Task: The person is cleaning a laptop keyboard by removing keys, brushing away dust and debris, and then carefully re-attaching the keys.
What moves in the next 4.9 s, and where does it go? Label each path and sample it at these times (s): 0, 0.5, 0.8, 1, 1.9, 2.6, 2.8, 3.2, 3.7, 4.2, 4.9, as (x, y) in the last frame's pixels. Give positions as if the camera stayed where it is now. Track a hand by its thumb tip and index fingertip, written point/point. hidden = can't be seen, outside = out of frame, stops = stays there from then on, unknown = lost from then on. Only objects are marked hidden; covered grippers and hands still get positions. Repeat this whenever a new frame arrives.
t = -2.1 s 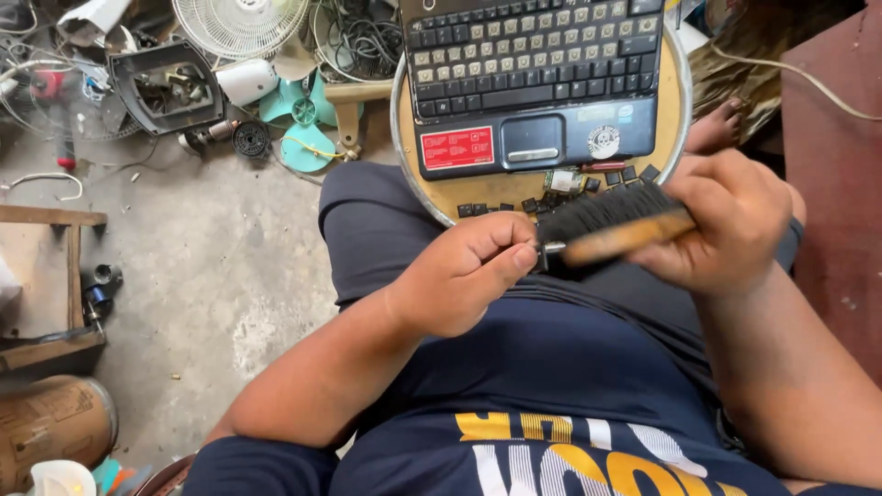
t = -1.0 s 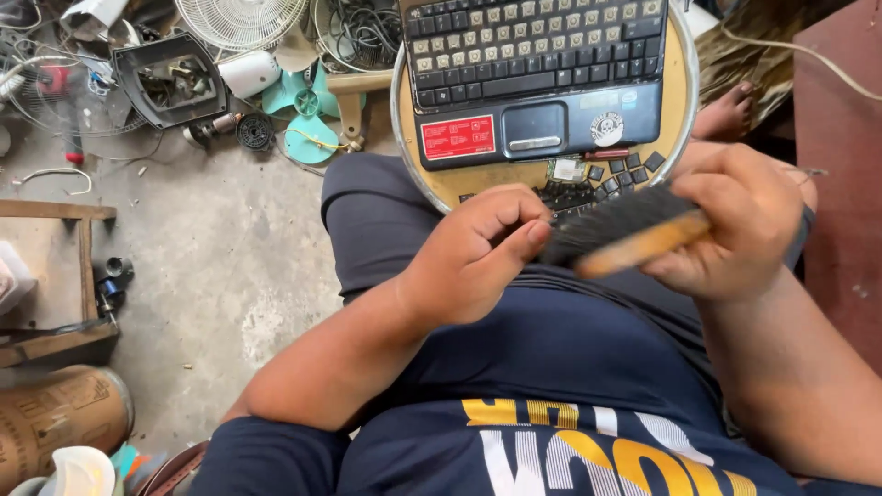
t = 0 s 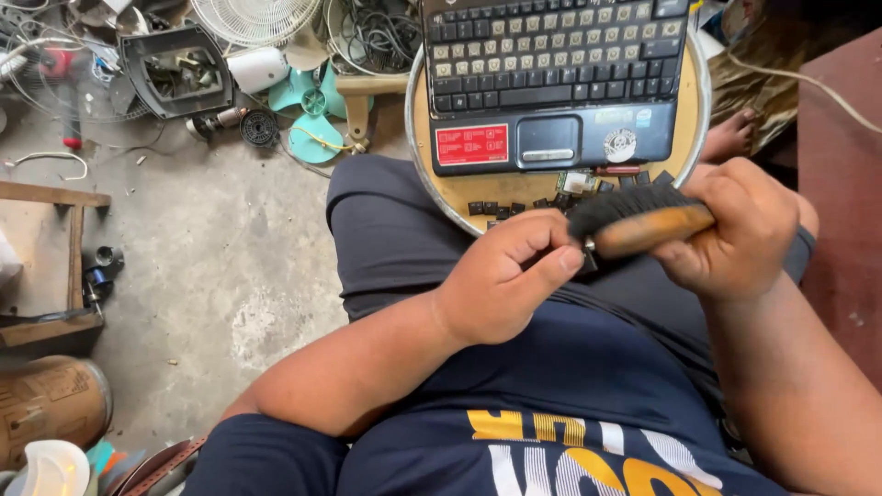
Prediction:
wooden brush with black bristles: (648, 223) (686, 257) (692, 249) (654, 212) (648, 207) (673, 218) (667, 191) (634, 259) (687, 200) (651, 228) (636, 222)
small black keycap: (583, 254) (584, 257) (582, 250) (576, 236) (583, 250) (568, 214) (570, 211) (555, 253) (566, 244) (565, 237) (565, 245)
left hand: (573, 258)/(571, 269) (572, 259)/(575, 271) (570, 253)/(575, 259) (562, 242)/(566, 244) (567, 248)/(570, 254) (557, 232)/(560, 221) (559, 232)/(562, 223) (546, 261)/(545, 264) (550, 244)/(556, 234) (550, 226)/(546, 234) (552, 241)/(553, 247)
right hand: (643, 255)/(675, 197) (657, 281)/(688, 207) (661, 271)/(697, 200) (655, 233)/(672, 194) (649, 222)/(685, 175) (669, 226)/(678, 197) (664, 212)/(681, 191) (645, 268)/(681, 228) (685, 210)/(688, 194) (668, 248)/(679, 248) (652, 248)/(684, 224)

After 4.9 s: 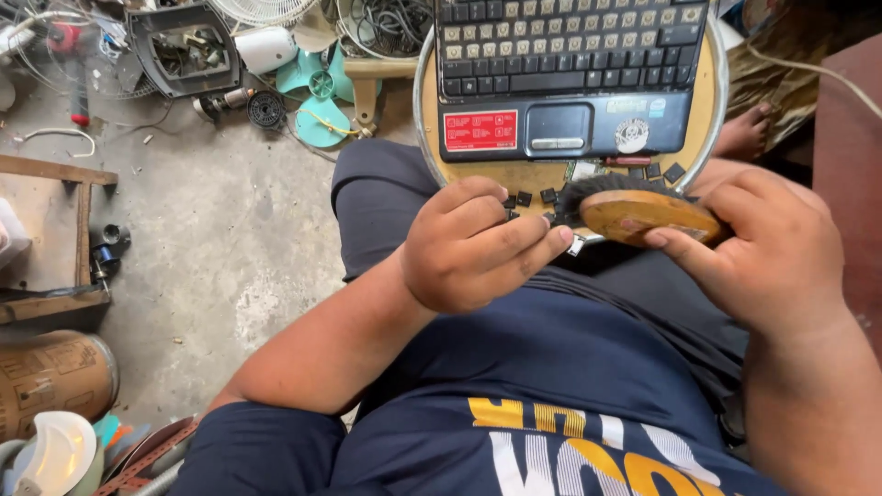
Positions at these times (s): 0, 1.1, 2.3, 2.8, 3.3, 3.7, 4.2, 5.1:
wooden brush with black bristles: (644, 215) (636, 214) (599, 223) (507, 161) (531, 112) (603, 184) (690, 179) (708, 255)
small black keycap: (572, 231) (558, 209) (548, 200) hidden hidden hidden (566, 189) (567, 214)
left hand: (559, 227)/(560, 233) (542, 225)/(552, 215) (549, 223)/(525, 223) (488, 147)/(481, 159) (467, 70)/(456, 67) (545, 139)/(534, 136) (552, 198)/(558, 185) (554, 222)/(557, 209)
right hand: (658, 241)/(693, 218) (645, 241)/(683, 207) (624, 231)/(606, 241) unknown

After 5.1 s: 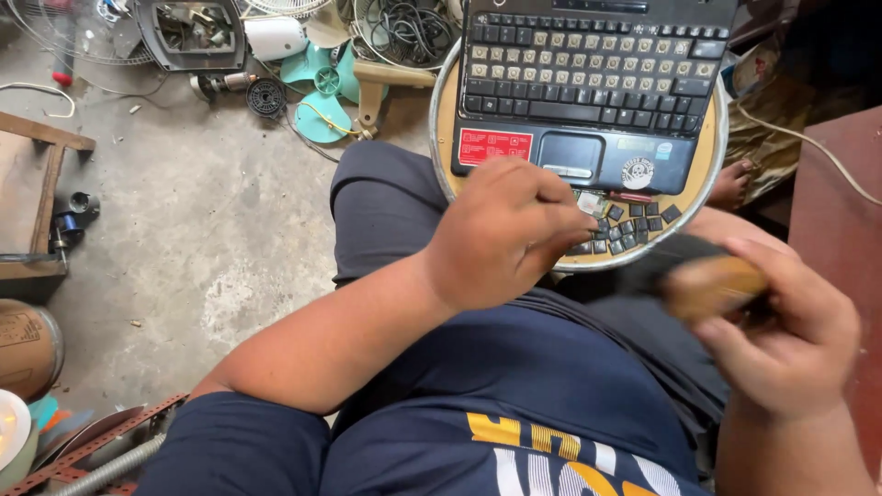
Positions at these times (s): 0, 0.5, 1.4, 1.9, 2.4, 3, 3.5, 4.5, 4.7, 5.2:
wooden brush with black bristles: (710, 287) (694, 215) (659, 234) (653, 235) (643, 237) (634, 235) (631, 237) (663, 242) (663, 246) (680, 203)
small black keycap: (594, 229) (589, 220) (580, 216) (590, 225) (583, 213) hidden hidden (577, 219) stops
left hand: (580, 234)/(586, 222) (571, 228)/(574, 221) (563, 241)/(569, 217) (573, 234)/(583, 216) (572, 223)/(584, 194) (573, 219)/(585, 177) (574, 218)/(593, 180) (567, 238)/(585, 204) (562, 231)/(580, 202) (558, 237)/(578, 209)
right hand: (695, 332)/(728, 246) (684, 249)/(730, 193) (624, 265)/(676, 213) (642, 269)/(671, 217) (630, 271)/(674, 214) (617, 267)/(650, 217) (622, 273)/(651, 219) (662, 293)/(705, 223) (671, 293)/(703, 222) (683, 253)/(726, 182)

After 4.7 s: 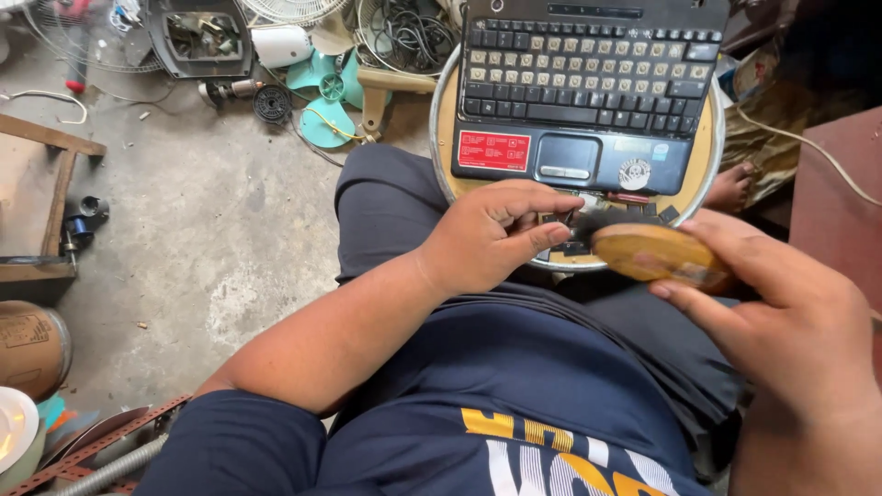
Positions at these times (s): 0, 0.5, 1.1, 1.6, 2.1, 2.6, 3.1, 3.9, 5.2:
wooden brush with black bristles: (657, 251) (674, 208) (648, 86) (605, 29) (632, 22) (627, 27) (640, 40) (662, 73) (653, 69)
left hand: (558, 236)/(575, 208) (554, 242)/(574, 214) (511, 138)/(531, 64) (512, 122)/(519, 54) (523, 121)/(532, 67) (522, 130)/(542, 77) (524, 133)/(545, 79) (522, 127)/(541, 78) (515, 133)/(540, 84)
right hand: (667, 297)/(696, 227) (678, 257)/(718, 188) (664, 116)/(695, 60) (617, 41)/outside (651, 23)/(646, 30) (645, 39)/(643, 22) (658, 57)/(663, 13) (672, 97)/(692, 42) (676, 91)/(685, 42)

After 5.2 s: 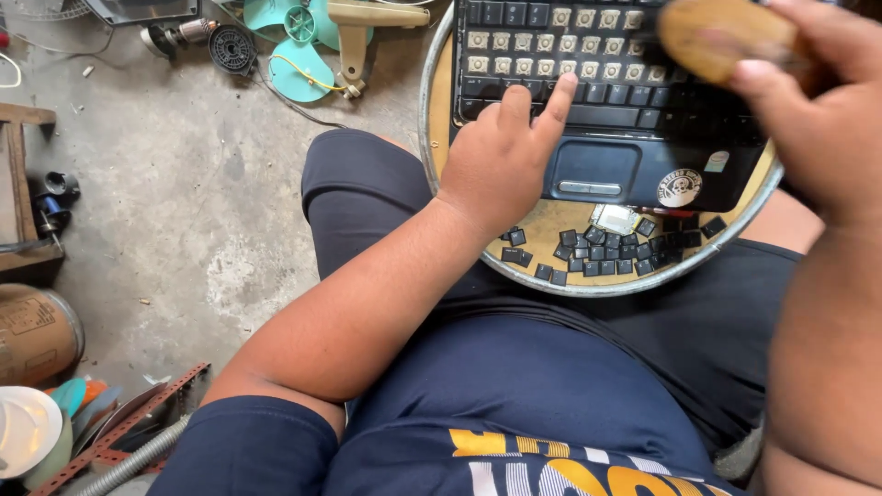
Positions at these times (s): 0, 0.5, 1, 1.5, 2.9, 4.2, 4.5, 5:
wooden brush with black bristles: (724, 39) (665, 34) (846, 153) (792, 121) (740, 107) stops
small black keycap: hidden hidden hidden (567, 112) (556, 19) stops
left hand: (531, 132)/(565, 72) (536, 134)/(570, 74) (530, 137)/(566, 79) (555, 127)/(557, 104) (530, 37)/outside (543, 28)/outside stops
right hand: (753, 78)/(780, 9) (695, 69)/(712, 40) outside/(839, 113) (780, 153)/(821, 105) (576, 18)/(574, 3) (577, 23)/(579, 17) (576, 20)/(581, 14) (577, 28)/(578, 19)

